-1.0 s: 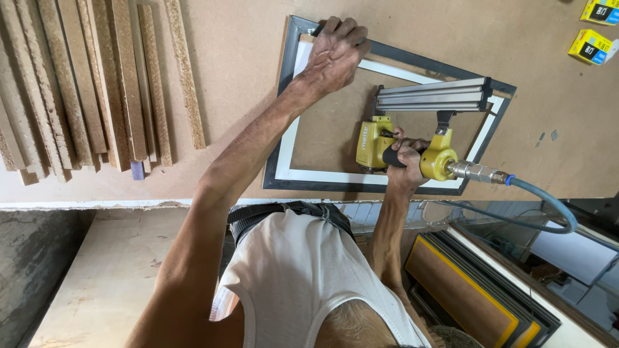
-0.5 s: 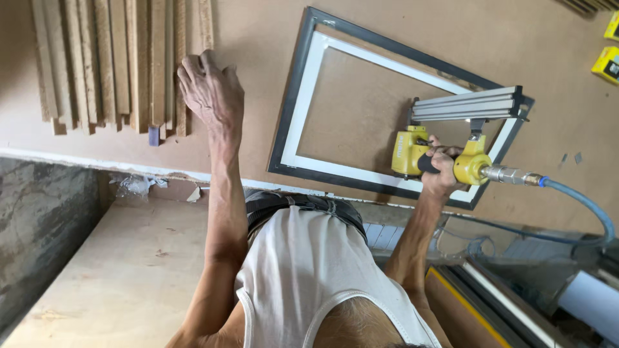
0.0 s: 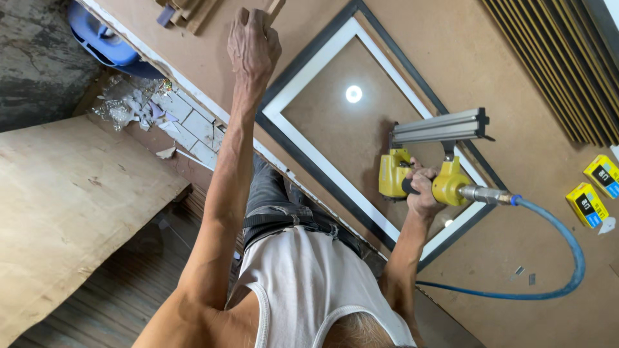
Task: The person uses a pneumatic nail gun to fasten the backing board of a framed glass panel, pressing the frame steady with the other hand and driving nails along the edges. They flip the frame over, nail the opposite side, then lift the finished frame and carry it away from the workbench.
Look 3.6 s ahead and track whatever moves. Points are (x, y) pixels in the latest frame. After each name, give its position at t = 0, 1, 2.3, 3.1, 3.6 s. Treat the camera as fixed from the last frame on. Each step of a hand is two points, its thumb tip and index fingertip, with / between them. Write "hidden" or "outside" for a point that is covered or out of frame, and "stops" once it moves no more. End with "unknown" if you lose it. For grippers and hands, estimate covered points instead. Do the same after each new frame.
yellow pneumatic nail gun: (427, 162) (419, 87) (406, 54) (368, 91) (356, 93)
thin wooden strip: (275, 10) (321, 62) (327, 60) (319, 64) (312, 65)
left hand: (268, 31)/(263, 23) (307, 77)/(308, 63) (313, 81)/(314, 67) (307, 94)/(298, 75) (306, 105)/(290, 90)
right hand: (421, 178)/(430, 174) (418, 113)/(422, 103) (416, 79)/(419, 68) (377, 123)/(382, 114) (369, 120)/(371, 114)

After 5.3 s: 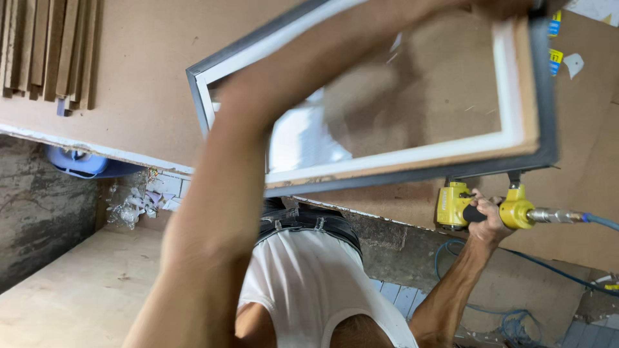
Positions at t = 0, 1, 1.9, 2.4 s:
yellow pneumatic nail gun: (484, 203) (480, 197) (464, 184) hidden
black and white frame with glass panel: (377, 97) (311, 127) (414, 174) hidden
thin wooden strip: (527, 82) (426, 148) (384, 210) hidden
left hand: (485, 45)/(475, 38) (325, 72)/(328, 65) (428, 300)/(430, 299) (530, 314)/(531, 316)
right hand: (485, 204)/(503, 194) (509, 210)/(497, 213) (441, 311)/(436, 304) outside

